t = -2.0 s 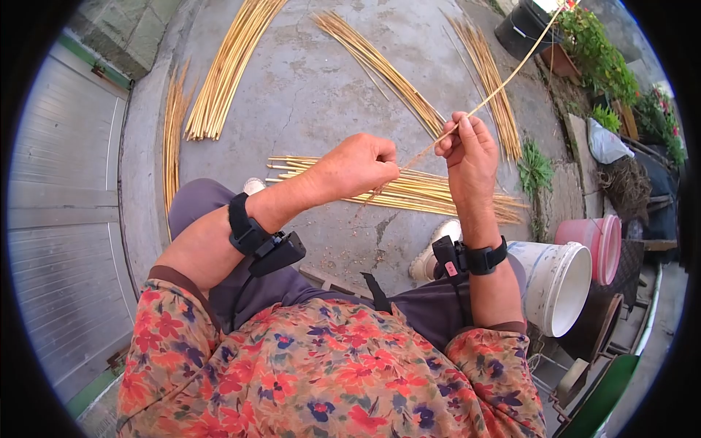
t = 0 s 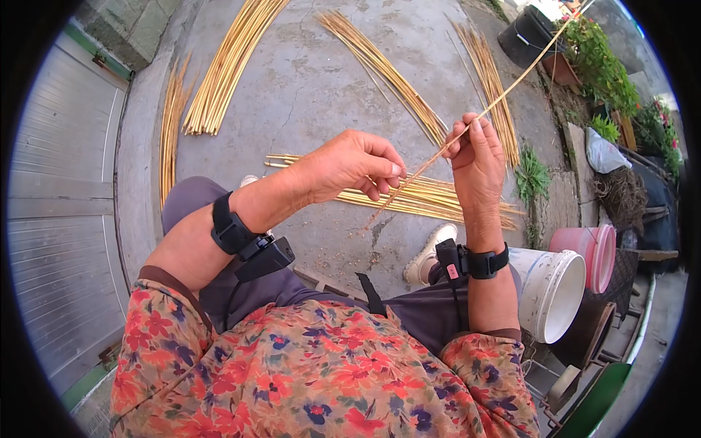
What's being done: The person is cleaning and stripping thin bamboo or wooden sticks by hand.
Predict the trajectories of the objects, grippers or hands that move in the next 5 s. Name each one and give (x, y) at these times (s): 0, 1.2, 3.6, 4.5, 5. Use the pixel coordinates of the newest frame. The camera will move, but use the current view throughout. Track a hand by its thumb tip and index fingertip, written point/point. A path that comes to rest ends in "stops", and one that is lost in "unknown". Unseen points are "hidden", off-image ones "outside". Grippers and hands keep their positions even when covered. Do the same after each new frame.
thin tan reed stick: (485, 111) (497, 122) (489, 118) (500, 119) (488, 111)
left hand: (401, 167)/(403, 175) (412, 181)/(417, 189) (404, 179)/(404, 186) (400, 185)/(397, 184) (404, 189)/(405, 186)
right hand: (478, 124)/(465, 117) (489, 131)/(476, 126) (466, 132)/(460, 134) (476, 133)/(471, 140) (460, 128)/(456, 136)

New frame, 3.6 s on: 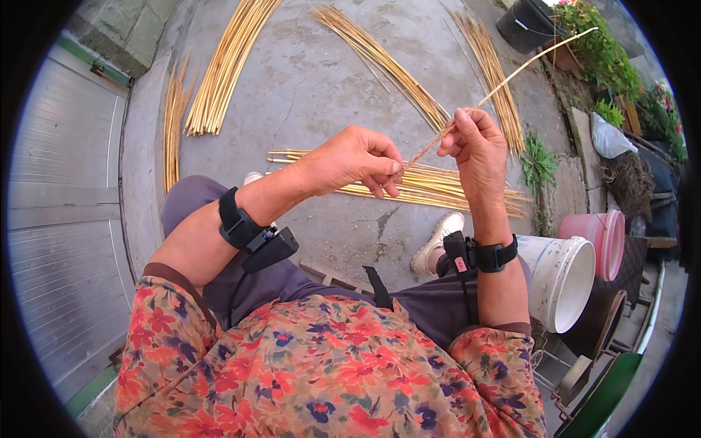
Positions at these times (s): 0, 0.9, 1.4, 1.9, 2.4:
left hand: (400, 165)/(402, 173) (398, 171)/(395, 170) (401, 175)/(403, 172) (402, 171)/(401, 173) (387, 164)/(387, 167)
right hand: (462, 114)/(456, 116) (473, 115)/(468, 122) (457, 110)/(453, 119) (449, 110)/(446, 116) (471, 106)/(463, 111)

